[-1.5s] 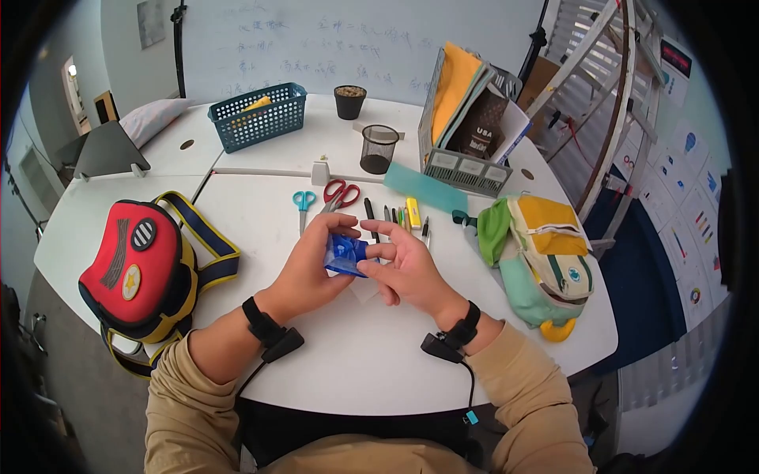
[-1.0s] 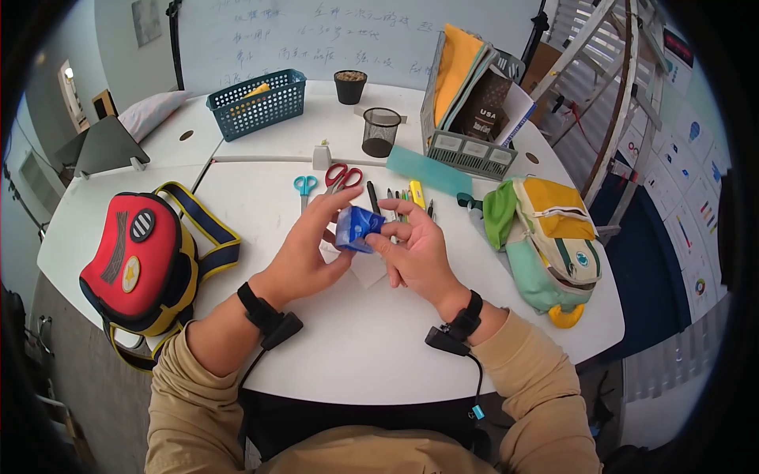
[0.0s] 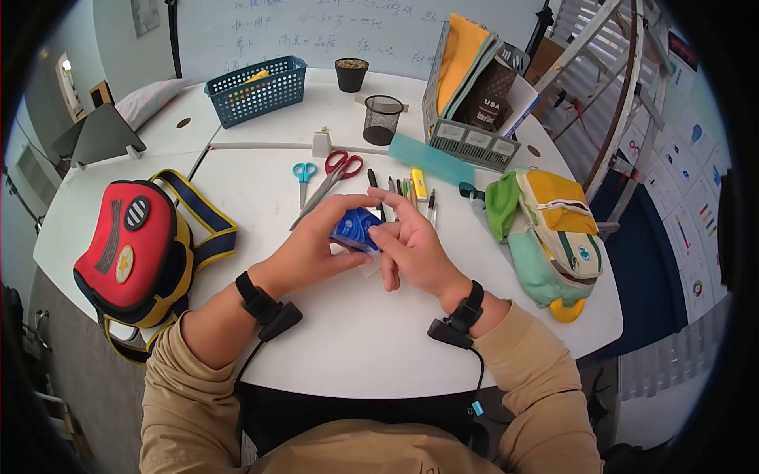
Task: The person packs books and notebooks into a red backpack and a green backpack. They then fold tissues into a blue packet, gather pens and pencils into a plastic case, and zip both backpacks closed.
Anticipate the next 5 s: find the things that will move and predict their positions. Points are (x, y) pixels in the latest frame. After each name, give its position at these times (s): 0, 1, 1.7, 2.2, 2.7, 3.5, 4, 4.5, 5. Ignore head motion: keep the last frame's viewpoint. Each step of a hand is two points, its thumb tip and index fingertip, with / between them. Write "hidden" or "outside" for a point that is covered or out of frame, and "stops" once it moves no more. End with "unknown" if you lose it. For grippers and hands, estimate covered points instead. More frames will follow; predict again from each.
blue plastic tissue packet: (356, 231) (323, 188) (334, 201) (328, 184) (352, 211) (360, 230) (358, 217) (366, 216) (360, 220)
folded white tissue: (370, 265) (356, 246) (355, 258) (362, 256) (354, 269) stops
left hand: (368, 261)/(374, 203) (345, 208)/(320, 168) (351, 223)/(332, 172) (324, 183)/(336, 172) (333, 185)/(355, 204) (342, 198)/(361, 219) (336, 194)/(353, 213) (336, 190)/(364, 210) (341, 199)/(366, 206)
right hand: (375, 230)/(372, 197) (367, 270)/(382, 242) (361, 275)/(376, 252) (366, 274)/(374, 249) (363, 239)/(379, 199) (357, 262)/(357, 238) (368, 239)/(365, 222) (370, 243)/(372, 229) (372, 245)/(366, 233)

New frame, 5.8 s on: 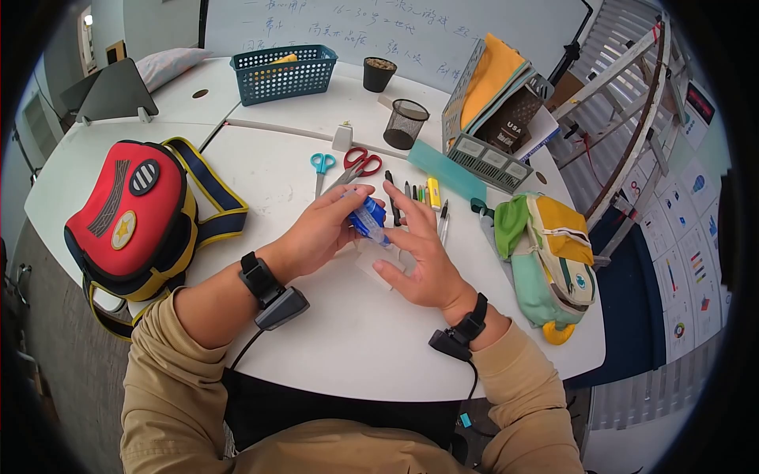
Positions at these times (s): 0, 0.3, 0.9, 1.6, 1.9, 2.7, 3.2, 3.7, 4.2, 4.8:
blue plastic tissue packet: (368, 219) (375, 224) (327, 163) (330, 194) (334, 195) (354, 218) (360, 217) stops
folded white tissue: (374, 268) (374, 268) (379, 263) (378, 266) (384, 258) (396, 227) (404, 229) (401, 232) (402, 230) (399, 221)
left hand: (361, 188)/(377, 192) (360, 187)/(379, 194) (297, 143)/(326, 153) (306, 150)/(334, 160) (322, 154)/(337, 158) (352, 194)/(358, 183) (359, 205)/(369, 189) (361, 206)/(371, 188) (360, 205)/(369, 184) (362, 202)/(370, 182)
right hand: (376, 270)/(380, 242) (371, 271)/(378, 235) (376, 281)/(393, 239) (373, 288)/(381, 258) (379, 275)/(386, 244) (389, 238)/(388, 224) (385, 243)/(392, 233) (386, 243)/(390, 234) (401, 223)/(412, 220) (403, 223)/(408, 222)

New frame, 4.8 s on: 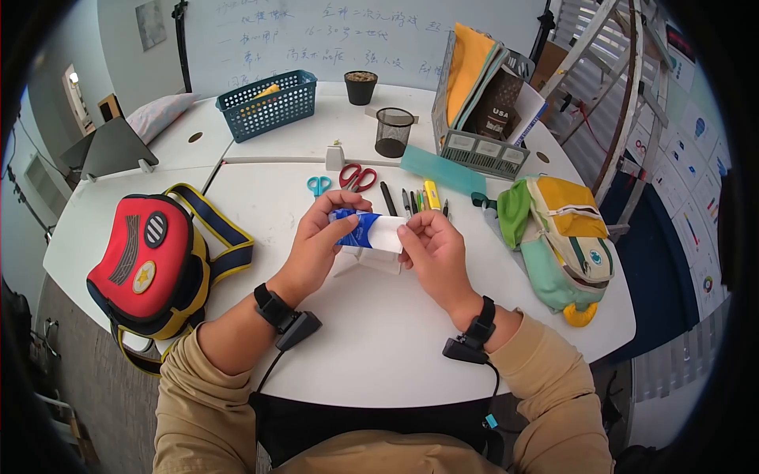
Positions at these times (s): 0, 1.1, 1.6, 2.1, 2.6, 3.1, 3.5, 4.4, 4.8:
blue plastic tissue packet: (356, 230) (365, 237) (359, 230) (356, 228) (358, 227) (366, 215) (351, 215) (334, 211) (332, 210)
folded white tissue: (381, 262) (381, 262) (381, 262) (381, 262) (381, 262) (381, 262) (381, 262) (373, 246) (375, 236)
left hand: (352, 220)/(358, 198) (360, 223)/(362, 201) (368, 241)/(349, 203) (370, 239)/(351, 203) (366, 240)/(347, 202) (346, 215)/(369, 191) (320, 192)/(354, 190) (300, 190)/(335, 187) (296, 190)/(330, 184)
right hand: (396, 233)/(403, 230) (387, 242)/(393, 236) (383, 251)/(386, 245) (378, 257)/(384, 253) (382, 252)/(386, 248) (398, 232)/(392, 229) (382, 249)/(384, 233) (394, 237)/(393, 231) (385, 247)/(398, 237)

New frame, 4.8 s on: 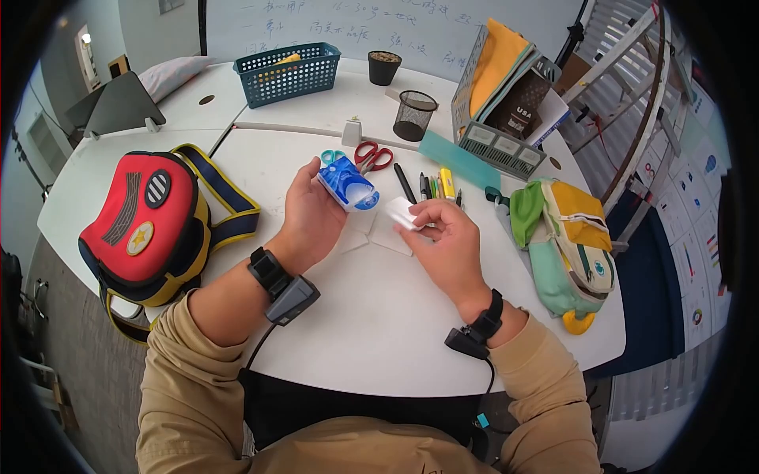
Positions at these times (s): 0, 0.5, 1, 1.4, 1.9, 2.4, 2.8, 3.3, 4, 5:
blue plastic tissue packet: (347, 185) (365, 205) (364, 201) (369, 201) (369, 198) (373, 195) (375, 198) (361, 185) (383, 195) (394, 203)
folded white tissue: (402, 214) (396, 215) (387, 227) (393, 219) (400, 214) (408, 211) (406, 215) (420, 218) (407, 250) (407, 250)
left hand: (313, 159)/(348, 158) (354, 177)/(373, 185) (354, 183)/(362, 183) (353, 181)/(359, 179) (351, 179)/(360, 178) (354, 179)/(362, 174) (356, 181)/(374, 175) (330, 166)/(350, 162) (359, 177)/(375, 158) (375, 192)/(389, 178)
right hand: (400, 229)/(415, 220) (395, 236)/(412, 230) (393, 246)/(404, 241) (399, 237)/(404, 227) (409, 230)/(411, 219) (413, 231)/(416, 221) (408, 233)/(411, 223) (423, 228)/(434, 225) (401, 231)/(402, 212) (408, 226)/(419, 209)

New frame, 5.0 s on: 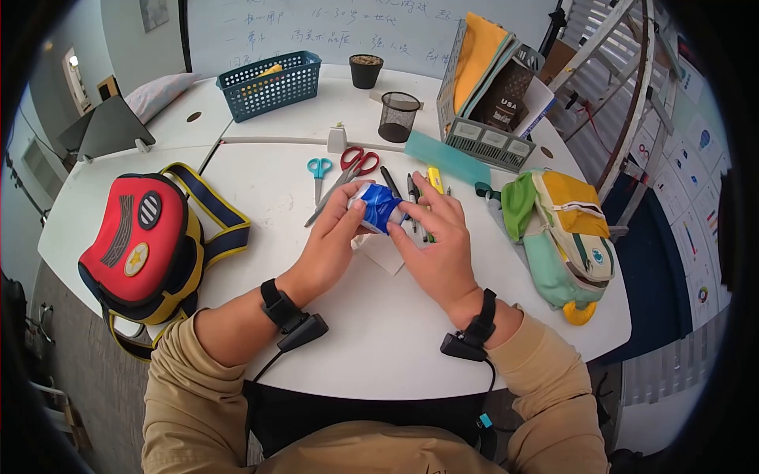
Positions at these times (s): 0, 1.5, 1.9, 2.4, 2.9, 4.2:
blue plastic tissue packet: (378, 207) (383, 208) (388, 213) (379, 228) (365, 221) (330, 195)
folded white tissue: (384, 254) (384, 254) (384, 254) (384, 254) (384, 254) (373, 215)
left hand: (358, 198)/(373, 183) (355, 198)/(376, 185) (379, 216)/(380, 191) (390, 252)/(372, 187) (375, 234)/(354, 187) (340, 220)/(328, 174)

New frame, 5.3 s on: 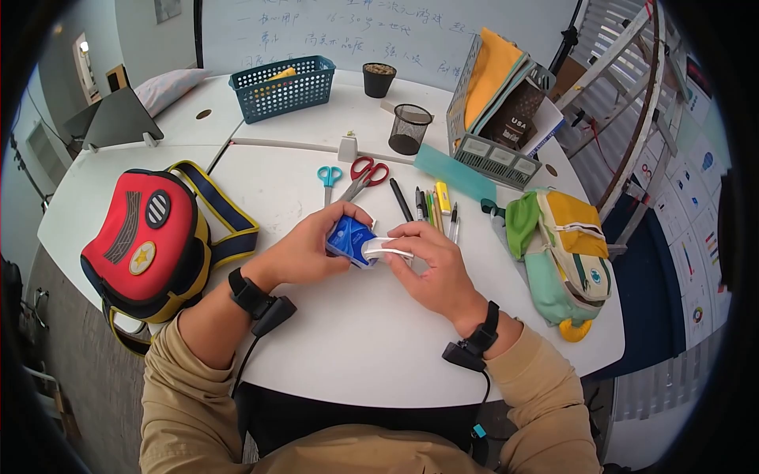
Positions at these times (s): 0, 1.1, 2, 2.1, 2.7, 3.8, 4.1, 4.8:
blue plastic tissue packet: (351, 241) (350, 236) (367, 237) (368, 237) (366, 235) (362, 237) (361, 237) (355, 234)
folded white tissue: (384, 249) (389, 253) (403, 243) (403, 242) (398, 239) (384, 242) (378, 242) (368, 238)
left hand: (345, 265)/(367, 226) (345, 258)/(361, 218) (358, 265)/(373, 217) (359, 266)/(374, 218) (364, 266)/(375, 217) (380, 255)/(370, 214) (375, 254)/(361, 206) (354, 239)/(350, 207)
right hand: (392, 259)/(390, 246) (388, 270)/(378, 249) (403, 236)/(407, 225) (405, 233)/(410, 224) (408, 230)/(411, 232) (392, 251)/(392, 247) (389, 257)/(390, 254) (386, 262)/(391, 248)

